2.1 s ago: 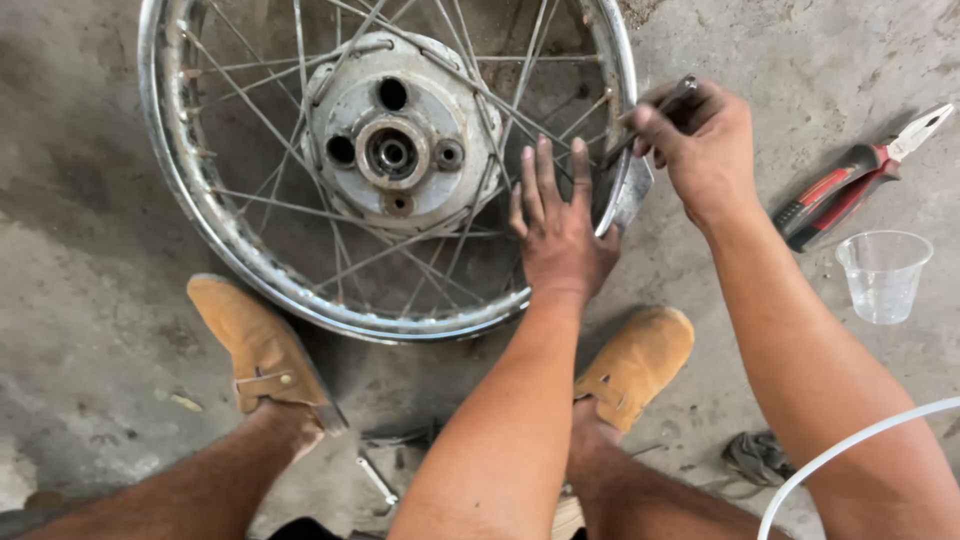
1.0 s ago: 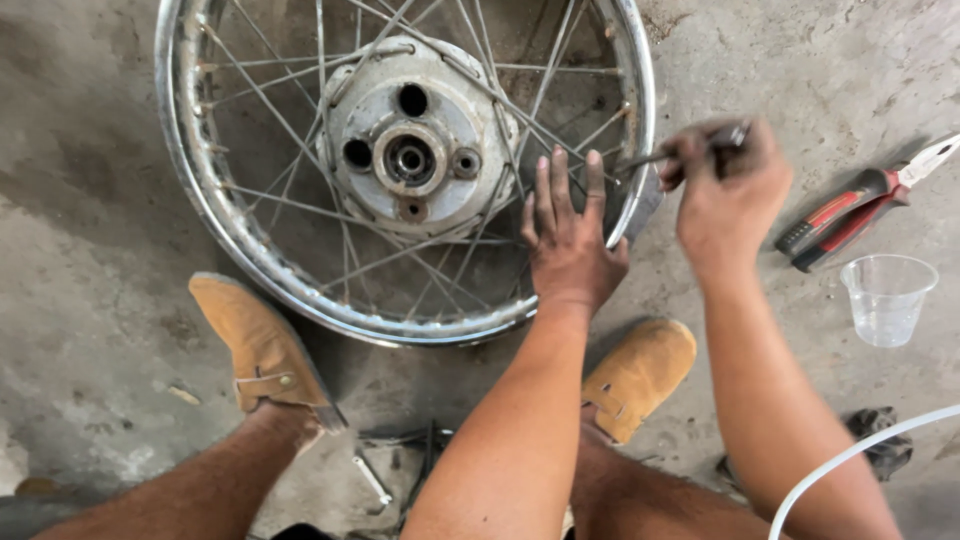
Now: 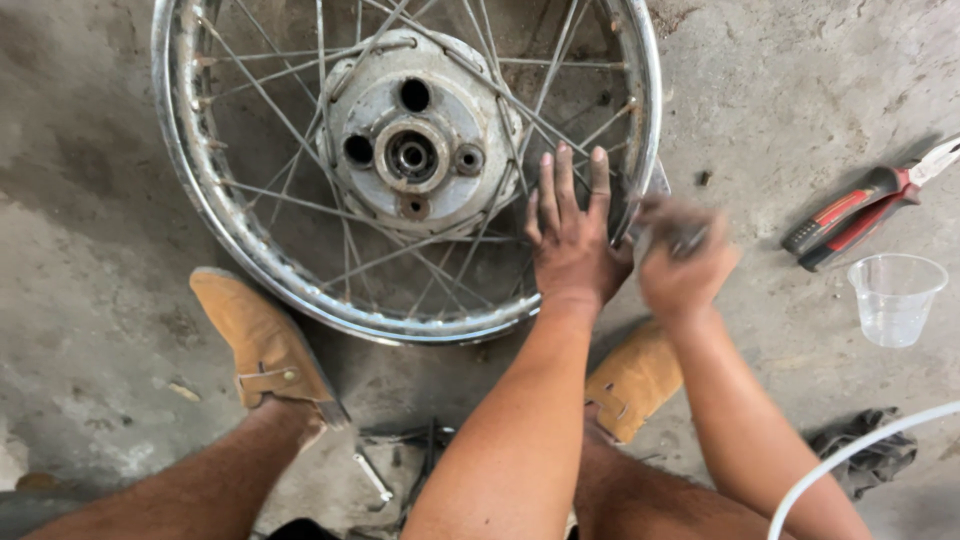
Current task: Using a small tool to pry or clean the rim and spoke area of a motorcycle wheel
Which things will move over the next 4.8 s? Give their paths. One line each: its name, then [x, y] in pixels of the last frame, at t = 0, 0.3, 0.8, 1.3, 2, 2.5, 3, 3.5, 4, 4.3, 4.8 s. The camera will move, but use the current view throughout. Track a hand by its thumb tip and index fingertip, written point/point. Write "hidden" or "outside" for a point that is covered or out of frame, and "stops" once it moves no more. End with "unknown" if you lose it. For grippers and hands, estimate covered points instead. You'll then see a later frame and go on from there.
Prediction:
small metal spoke wrench: [660, 228] [680, 171] [630, 235] [670, 182] [632, 233] [630, 228] [649, 206] [633, 223] [652, 202] [637, 231] [632, 230]
left hand: [625, 236]/[598, 153] [624, 247]/[599, 161] [613, 230]/[598, 160] [626, 239]/[591, 152] [614, 225]/[594, 154] [604, 214]/[597, 153] [629, 238]/[594, 150] [605, 204]/[597, 145] [629, 234]/[594, 147] [629, 237]/[595, 152] [601, 205]/[602, 145]
right hand: [653, 196]/[665, 211] [684, 150]/[693, 160] [613, 236]/[606, 246] [669, 168]/[681, 177] [613, 227]/[626, 249] [608, 228]/[616, 248] [644, 192]/[654, 209] [623, 216]/[622, 228] [644, 191]/[662, 210] [624, 225]/[629, 245] [612, 241]/[631, 254]

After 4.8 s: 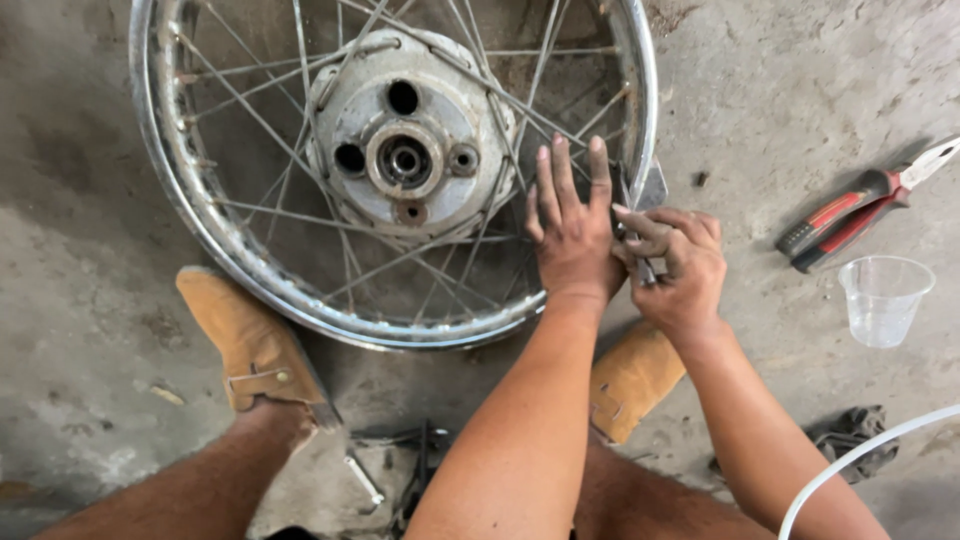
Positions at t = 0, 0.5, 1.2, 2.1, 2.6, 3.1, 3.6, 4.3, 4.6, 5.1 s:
small metal spoke wrench: [633, 228] [676, 151] [675, 130] [629, 228] [683, 116] [628, 228] [671, 123] [669, 149] [673, 161] [631, 232]
left hand: [600, 203]/[603, 141] [628, 229]/[589, 142] [629, 229]/[593, 143] [596, 207]/[598, 147] [633, 229]/[596, 143] [607, 208]/[594, 146] [628, 233]/[593, 145] [630, 232]/[594, 144] [630, 228]/[591, 144] [623, 237]/[596, 150]
right hand: [613, 239]/[633, 252] [673, 152]/[698, 143] [661, 124]/[684, 105] [615, 234]/[615, 254] [680, 121]/[700, 89] [612, 231]/[617, 253] [658, 123]/[685, 97] [660, 150]/[696, 136] [661, 168]/[691, 146] [620, 224]/[621, 244]

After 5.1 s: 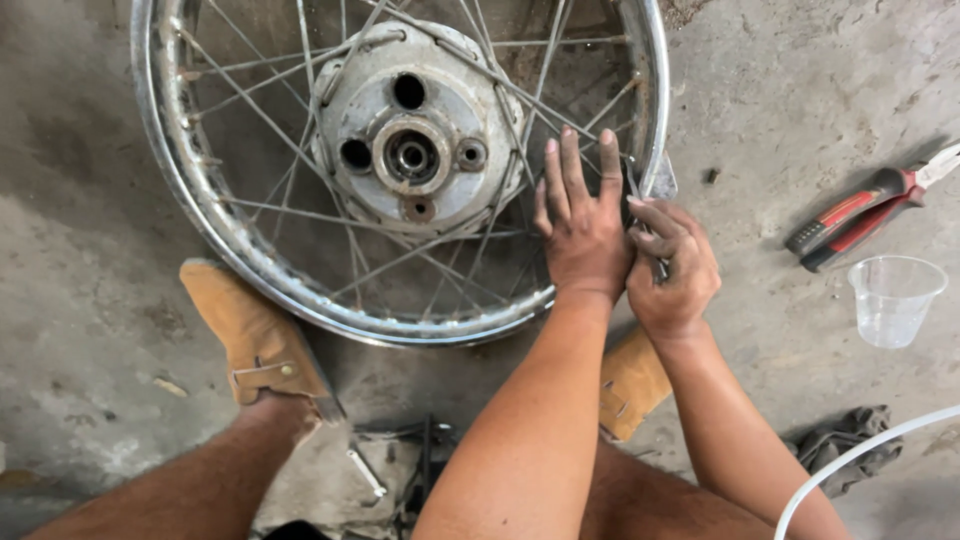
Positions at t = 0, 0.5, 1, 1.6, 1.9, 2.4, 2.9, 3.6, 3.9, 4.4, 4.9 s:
small metal spoke wrench: [643, 222] [648, 208] [679, 169] [689, 117] [685, 164] [645, 206] [666, 189] [683, 174] [636, 218] [656, 214] [651, 214]
left hand: [632, 229]/[608, 139] [636, 220]/[605, 141] [637, 218]/[602, 132] [640, 222]/[606, 131] [641, 221]/[605, 133] [633, 208]/[611, 138] [643, 224]/[608, 136] [638, 230]/[605, 138] [615, 206]/[612, 140] [638, 231]/[603, 140] [631, 215]/[604, 142]
right hand: [632, 214]/[633, 234] [636, 195]/[643, 227] [676, 176]/[701, 167] [677, 126]/[713, 100] [676, 170]/[704, 157] [638, 188]/[645, 203] [643, 181]/[666, 189] [665, 172]/[677, 169] [627, 218]/[613, 224] [651, 207]/[655, 228] [639, 201]/[645, 224]

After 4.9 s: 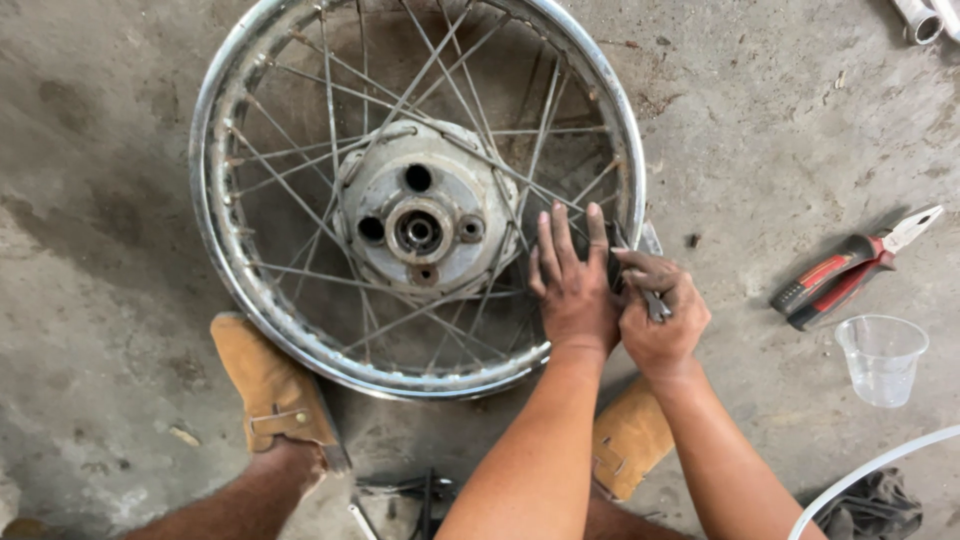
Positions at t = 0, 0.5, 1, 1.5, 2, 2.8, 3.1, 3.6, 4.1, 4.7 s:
small metal spoke wrench: [638, 273] [622, 283] [660, 197] [638, 277] [644, 276] [634, 177] [657, 237] [630, 266] [653, 245] [623, 281]
left hand: [623, 270]/[594, 208] [599, 259]/[594, 208] [627, 286]/[593, 213] [633, 280]/[593, 208] [632, 286]/[593, 208] [624, 283]/[587, 207] [626, 284]/[591, 206] [615, 272]/[594, 209] [624, 284]/[592, 207] [618, 280]/[593, 207]
right hand: [626, 262]/[633, 283] [614, 291]/[610, 298] [638, 202]/[650, 187] [632, 274]/[633, 283] [634, 271]/[644, 282] [614, 185]/[644, 176] [650, 224]/[665, 227] [625, 262]/[619, 269] [642, 239]/[653, 245] [615, 274]/[613, 286]

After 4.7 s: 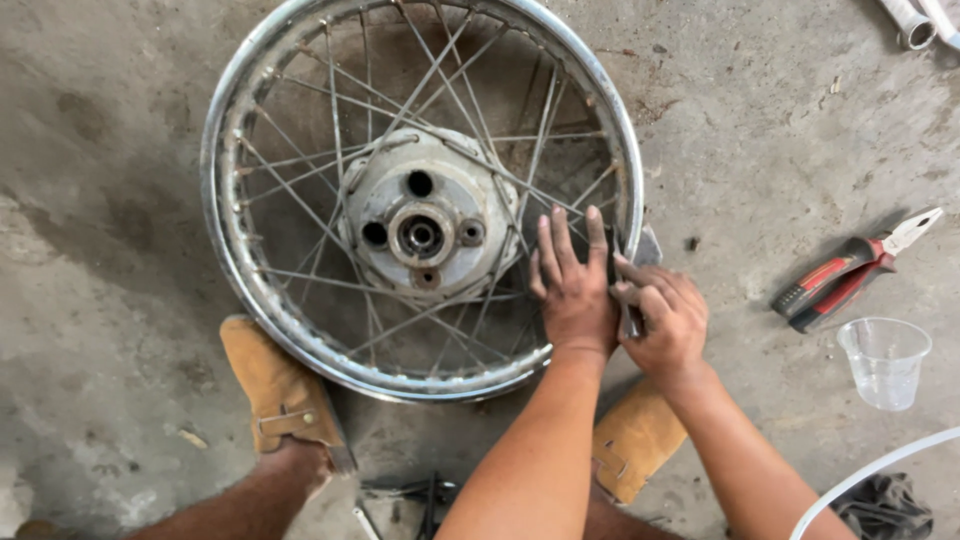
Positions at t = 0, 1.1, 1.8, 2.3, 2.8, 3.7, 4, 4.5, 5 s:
small metal spoke wrench: [624, 285] [632, 278] [661, 249] [642, 174] [649, 262] [673, 203] [649, 267] [624, 276] [691, 167]
right hand: [616, 279]/[614, 291] [624, 268]/[626, 285] [652, 245]/[659, 244] [633, 172]/[643, 168] [638, 253]/[638, 259] [675, 199]/[682, 192] [648, 272]/[655, 276] [616, 277]/[621, 296] [702, 173]/[714, 154]

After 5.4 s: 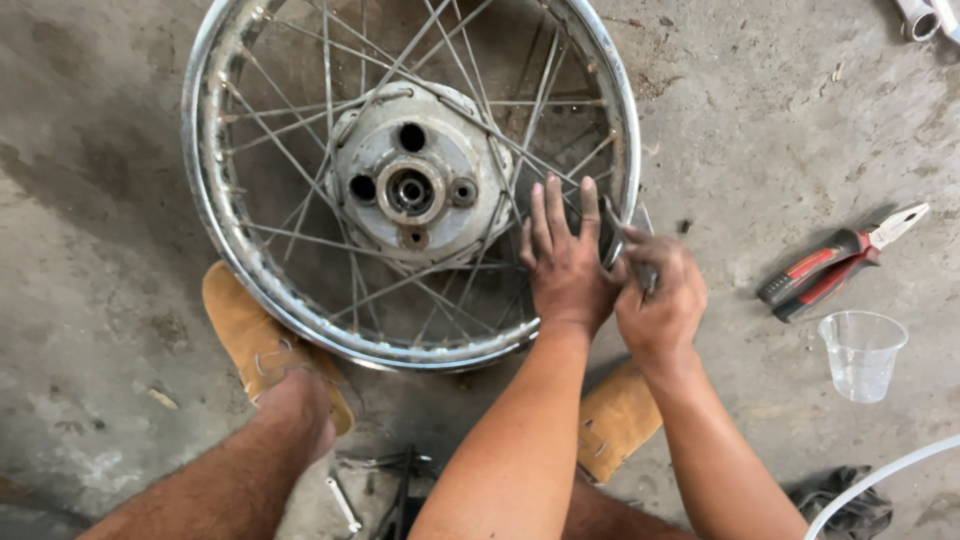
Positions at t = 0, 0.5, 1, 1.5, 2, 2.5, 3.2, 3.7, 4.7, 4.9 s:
small metal spoke wrench: [630, 245] [657, 203] [641, 234] [621, 262] [629, 248] [653, 222] [616, 264] [620, 271] [629, 259] [619, 266]
left hand: [619, 260]/[588, 182] [618, 258]/[587, 181] [618, 264]/[586, 183] [625, 274]/[591, 186] [630, 244]/[587, 186] [613, 260]/[585, 182] [620, 285]/[591, 188] [619, 277]/[591, 190] [615, 263]/[593, 186] [600, 256]/[594, 189]
right hand: [615, 246]/[627, 251] [664, 202]/[679, 193] [635, 229]/[641, 237] [614, 265]/[621, 282] [632, 252]/[628, 249] [659, 215]/[667, 214] [616, 267]/[609, 286] [615, 268]/[617, 287] [620, 255]/[630, 268] [609, 271]/[614, 286]

